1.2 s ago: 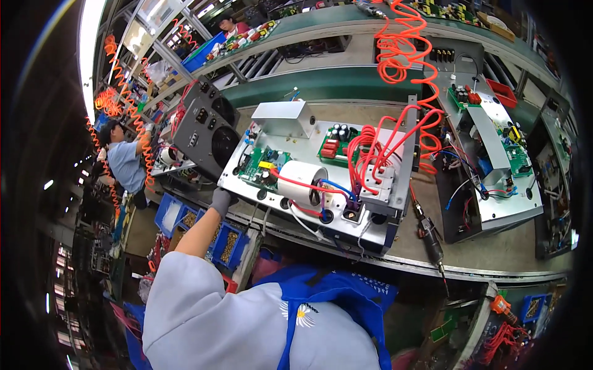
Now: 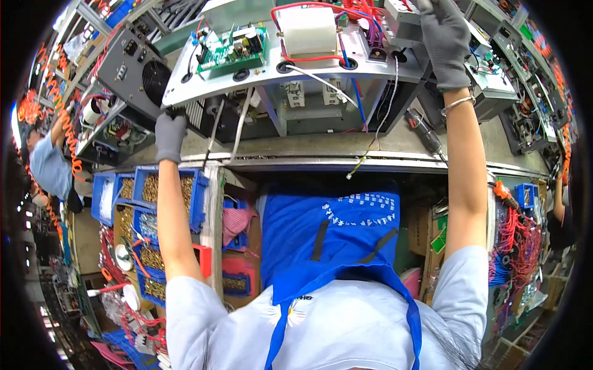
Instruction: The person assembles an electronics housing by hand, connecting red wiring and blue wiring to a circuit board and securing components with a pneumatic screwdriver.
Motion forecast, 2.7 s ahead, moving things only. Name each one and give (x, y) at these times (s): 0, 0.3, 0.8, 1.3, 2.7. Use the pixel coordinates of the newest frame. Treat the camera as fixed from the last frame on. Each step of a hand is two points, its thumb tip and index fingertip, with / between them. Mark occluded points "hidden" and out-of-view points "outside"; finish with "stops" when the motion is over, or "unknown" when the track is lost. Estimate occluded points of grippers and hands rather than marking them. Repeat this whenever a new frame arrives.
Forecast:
grey metal electronics housing: (296, 69) (307, 63) (319, 63) (322, 69) (310, 44)
white sleeved cable: (322, 81) (322, 81) (364, 80) hidden hidden
left hand: (180, 115)/(177, 116) (267, 93)/(267, 67) (267, 10)/(268, 7) (305, 39)/(300, 24) (392, 58)/(366, 16)
right hand: (422, 2)/outside (424, 1)/outside (427, 3)/outside (424, 2)/outside (415, 22)/(394, 8)

